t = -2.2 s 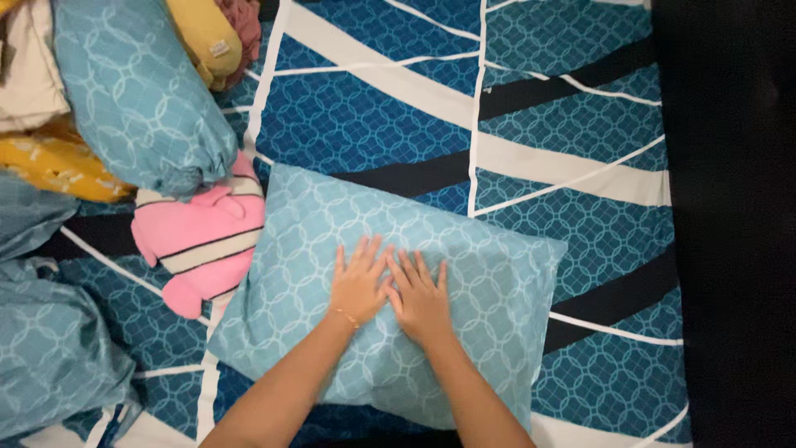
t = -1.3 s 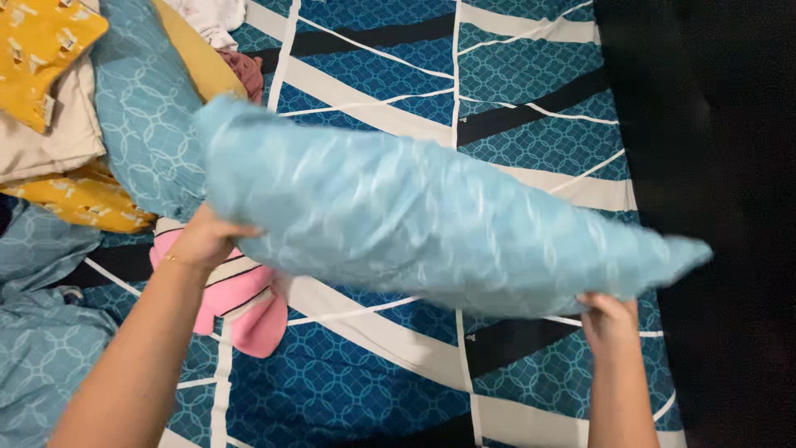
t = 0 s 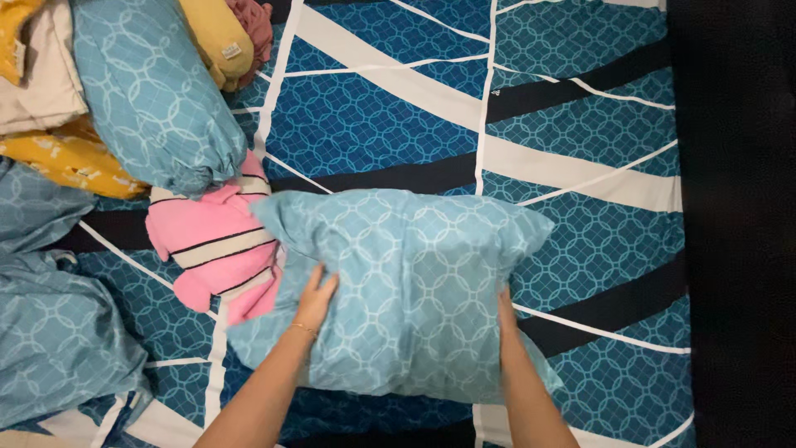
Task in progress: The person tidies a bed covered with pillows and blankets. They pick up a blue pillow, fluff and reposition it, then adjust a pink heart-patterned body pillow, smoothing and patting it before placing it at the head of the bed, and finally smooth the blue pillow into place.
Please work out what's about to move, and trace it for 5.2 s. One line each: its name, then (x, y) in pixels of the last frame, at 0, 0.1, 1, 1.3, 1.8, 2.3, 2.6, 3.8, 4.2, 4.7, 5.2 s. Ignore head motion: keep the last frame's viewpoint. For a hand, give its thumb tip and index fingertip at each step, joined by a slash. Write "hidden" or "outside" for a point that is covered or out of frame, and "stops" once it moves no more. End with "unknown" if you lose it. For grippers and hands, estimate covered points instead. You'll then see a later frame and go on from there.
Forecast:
light blue patterned pillow: (404, 296) (405, 297) (408, 286) (418, 296) (405, 302) (413, 318) (418, 330) (431, 303) (433, 299) (437, 294) (424, 347)
left hand: (334, 276)/(318, 261) (329, 270)/(316, 266) (282, 271)/(276, 252) (294, 267)/(297, 256) (318, 267)/(312, 264) (288, 278)/(268, 267) (389, 305)/(377, 264) (301, 264)/(317, 253) (315, 257)/(311, 245) (326, 251)/(344, 245) (347, 280)/(366, 290)
right hand: (500, 282)/(497, 282) (499, 280)/(498, 282) (552, 292)/(547, 286) (566, 291)/(547, 275) (522, 279)/(506, 268) (440, 294)/(451, 266) (413, 298)/(425, 265) (582, 280)/(542, 267) (577, 281)/(544, 266) (563, 276)/(528, 269) (518, 296)/(494, 313)

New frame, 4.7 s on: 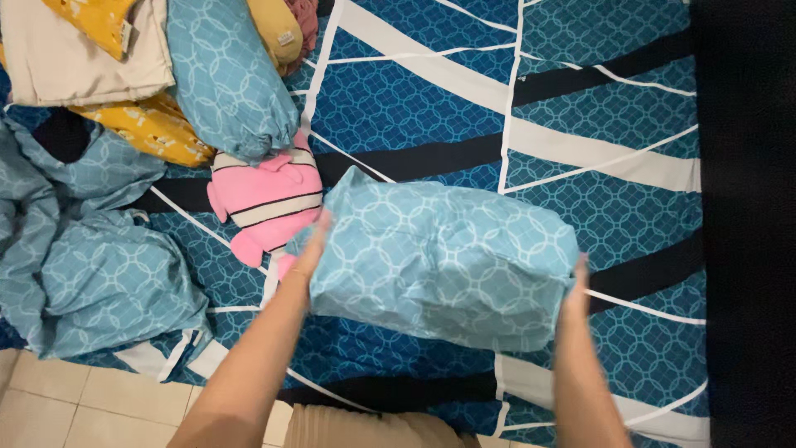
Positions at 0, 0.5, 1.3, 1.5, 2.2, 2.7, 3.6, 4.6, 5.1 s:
light blue patterned pillow: (442, 261) (425, 312) (430, 240) (429, 239) (417, 231) (425, 241) (416, 249) (443, 212) (443, 212)
left hand: (340, 215)/(358, 214) (359, 246)/(375, 258) (308, 218)/(314, 217) (264, 205)/(291, 207) (353, 219)/(333, 215) (283, 124)/(265, 128) (360, 249)/(314, 240) (253, 274)/(244, 249) (142, 259)/(135, 237)
right hand: (564, 250)/(531, 245) (520, 270)/(497, 288) (575, 254)/(557, 247) (616, 260)/(588, 248) (511, 250)/(521, 234) (626, 171)/(624, 186) (508, 249)/(531, 237) (258, 260)/(259, 248) (166, 259)/(168, 249)

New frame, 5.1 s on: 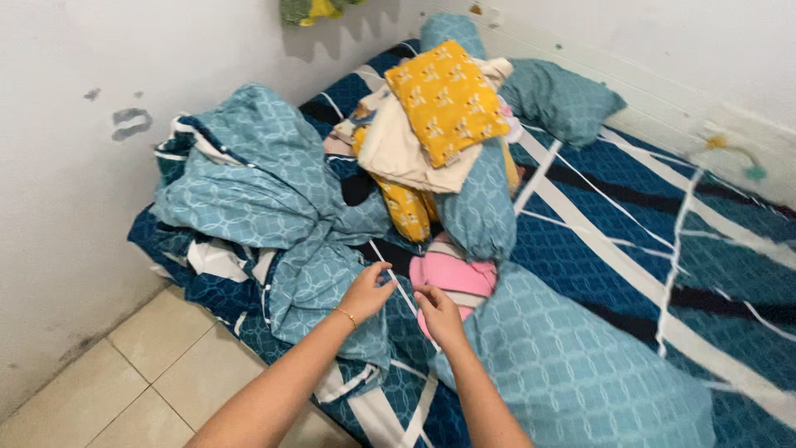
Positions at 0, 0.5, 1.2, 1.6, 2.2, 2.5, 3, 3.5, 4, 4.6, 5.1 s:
pink heart-patterned body pillow: (342, 139) (342, 139) (342, 139) (342, 139) (345, 119) (337, 95) (314, 145) (443, 227) (473, 286) (478, 345) (484, 336)
light blue patterned blanket: (261, 218) (261, 218) (259, 199) (249, 213) (250, 213) (252, 214) (223, 203) stops
left hand: (395, 285)/(389, 268) (344, 217)/(338, 204) (298, 200)/(284, 174) (300, 182)/(282, 164) (295, 191)/(283, 167) (303, 190)/(285, 172) (328, 181)/(327, 173) (313, 161)/(327, 158) (336, 198)/(350, 189) (379, 272)/(374, 261) (352, 269)/(326, 238)
right hand: (417, 293)/(414, 287) (380, 249)/(381, 245) (342, 208)/(350, 170) (318, 239)/(318, 243) (373, 173)/(369, 178) (376, 138)/(374, 139) (385, 117)/(402, 84) (658, 224)/(676, 204) outside (511, 354)/(538, 332) (466, 356)/(478, 336)

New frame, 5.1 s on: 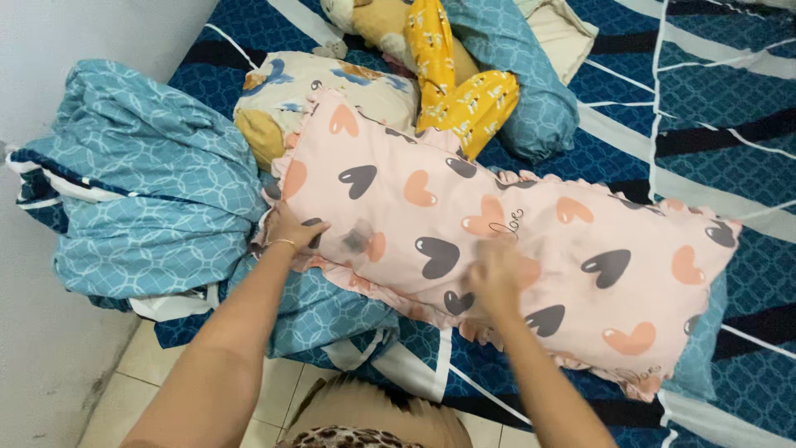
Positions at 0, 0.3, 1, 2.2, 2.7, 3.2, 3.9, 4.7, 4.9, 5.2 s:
small translucent gray scrap: (358, 238) (358, 238) (352, 252) (398, 243) (407, 251) (434, 260) (495, 329) (489, 324) (490, 335) (509, 355)
left hand: (329, 220)/(287, 196) (341, 236)/(334, 236) (349, 246)/(343, 235) (394, 243)/(399, 236) (407, 252)/(404, 250) (428, 261)/(426, 260) (491, 327)/(494, 325) (484, 313)/(482, 319) (490, 321)/(484, 332) (509, 348)/(506, 353)
right hand: (474, 265)/(480, 243) (385, 248)/(384, 232) (352, 249)/(345, 228) (399, 242)/(406, 230) (409, 253)/(412, 245) (447, 269)/(447, 256) (515, 337)/(516, 328) (497, 347)/(519, 331) (504, 359)/(507, 348) (521, 370)/(518, 367)

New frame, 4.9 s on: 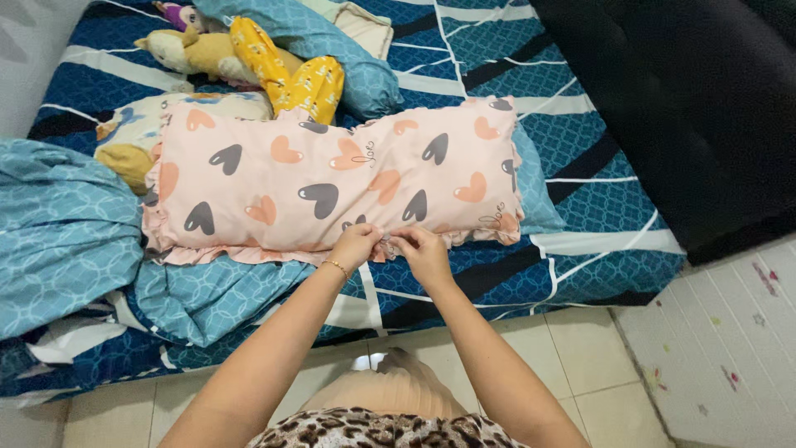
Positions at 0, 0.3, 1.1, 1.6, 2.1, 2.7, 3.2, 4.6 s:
pink heart-patterned body pillow: (336, 180) (336, 180) (336, 180) (336, 180) (336, 180) (336, 180) (357, 178) (407, 159)
small translucent gray scrap: (386, 239) (404, 244) (459, 217) (563, 248) (739, 344) hidden hidden hidden
left hand: (383, 231)/(384, 242) (402, 239)/(403, 247) (457, 212)/(458, 215) (559, 241)/(550, 229) (604, 258)/(598, 255) (481, 183)/(482, 181) (261, 190)/(252, 187) (258, 202)/(231, 189)
right hand: (395, 240)/(395, 233) (409, 241)/(408, 242) (469, 212)/(471, 209) (578, 239)/(571, 239) (771, 332)/(763, 324) (553, 189)/(549, 189) (437, 135)/(447, 115) (518, 178)/(523, 151)

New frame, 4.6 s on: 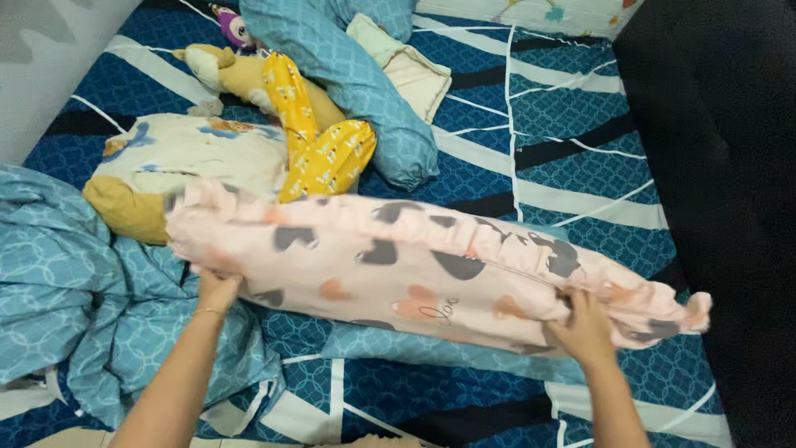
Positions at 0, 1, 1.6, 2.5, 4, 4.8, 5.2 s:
pink heart-patterned body pillow: (417, 268) (410, 282) (415, 236) (414, 270) (429, 261) (415, 277) (411, 277)
left hand: (244, 266)/(220, 243) (268, 289)/(260, 240) (238, 213)/(242, 212) (368, 273)/(353, 233) (291, 220)/(306, 219) (335, 254)/(317, 246) (368, 265)/(319, 237)
right hand: (547, 320)/(562, 287) (546, 284)/(564, 250) (595, 215)/(598, 216) (519, 277)/(528, 250) (564, 241)/(541, 244) (529, 244)/(529, 247) (498, 245)/(510, 239)

